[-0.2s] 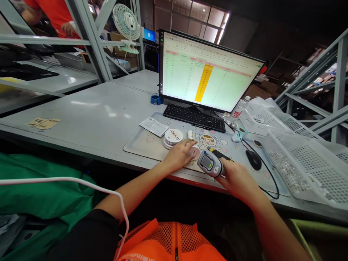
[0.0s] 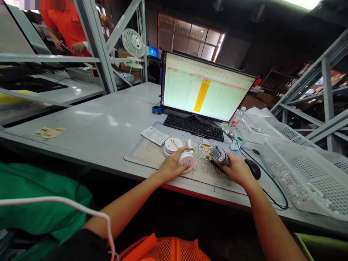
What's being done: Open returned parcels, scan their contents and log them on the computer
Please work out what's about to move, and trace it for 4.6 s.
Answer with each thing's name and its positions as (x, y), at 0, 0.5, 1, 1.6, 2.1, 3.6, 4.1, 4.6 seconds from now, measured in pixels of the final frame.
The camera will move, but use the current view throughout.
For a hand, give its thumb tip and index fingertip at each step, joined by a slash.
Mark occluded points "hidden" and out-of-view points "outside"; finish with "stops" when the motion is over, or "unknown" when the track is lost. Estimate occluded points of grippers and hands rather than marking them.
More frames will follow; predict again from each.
round white container: (186, 162) (180, 164) (203, 154) (193, 129) (195, 137) (200, 142) (193, 138) (204, 149)
left hand: (188, 165)/(189, 150) (183, 167)/(187, 160) (201, 156)/(209, 145) (202, 114)/(201, 123) (197, 127)/(200, 128) (197, 145)/(198, 145) (191, 127)/(200, 124) (204, 160)/(213, 141)
right hand: (222, 165)/(223, 162) (203, 166)/(202, 154) (199, 162)/(198, 140) (188, 142)/(194, 125) (189, 147)/(196, 129) (205, 139)/(195, 137) (186, 148)/(195, 128) (210, 136)/(192, 139)

